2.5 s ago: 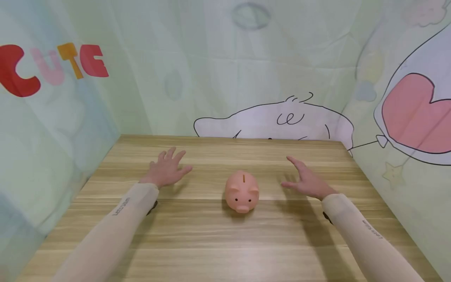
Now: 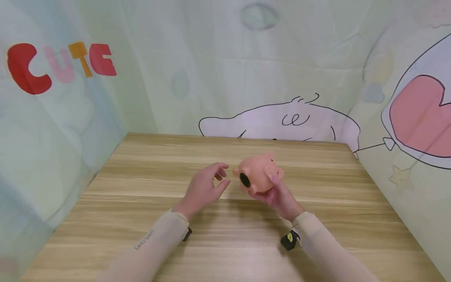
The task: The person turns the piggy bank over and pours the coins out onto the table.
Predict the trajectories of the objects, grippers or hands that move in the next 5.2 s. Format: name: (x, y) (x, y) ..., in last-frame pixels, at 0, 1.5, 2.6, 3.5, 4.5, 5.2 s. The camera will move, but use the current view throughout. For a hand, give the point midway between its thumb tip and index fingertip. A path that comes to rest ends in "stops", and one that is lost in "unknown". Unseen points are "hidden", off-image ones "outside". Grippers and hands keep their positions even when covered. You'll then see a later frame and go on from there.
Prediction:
pink piggy bank: (258, 173) (257, 175) (256, 175) (257, 175) (254, 189) (256, 192)
black round plug: (245, 180) (245, 177) (245, 176) (237, 170) (193, 196) (191, 197)
left hand: (222, 173) (237, 178) (235, 177) (227, 172) (182, 194) (236, 181)
right hand: (254, 170) (252, 172) (251, 172) (253, 170) (251, 182) (251, 189)

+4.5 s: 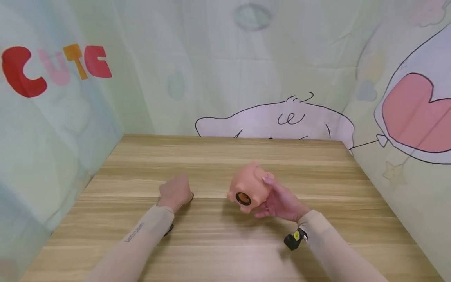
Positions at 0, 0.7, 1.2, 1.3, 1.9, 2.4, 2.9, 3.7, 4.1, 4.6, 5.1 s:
left hand: (179, 194) (232, 180) (237, 180) (237, 179) (233, 175) stops

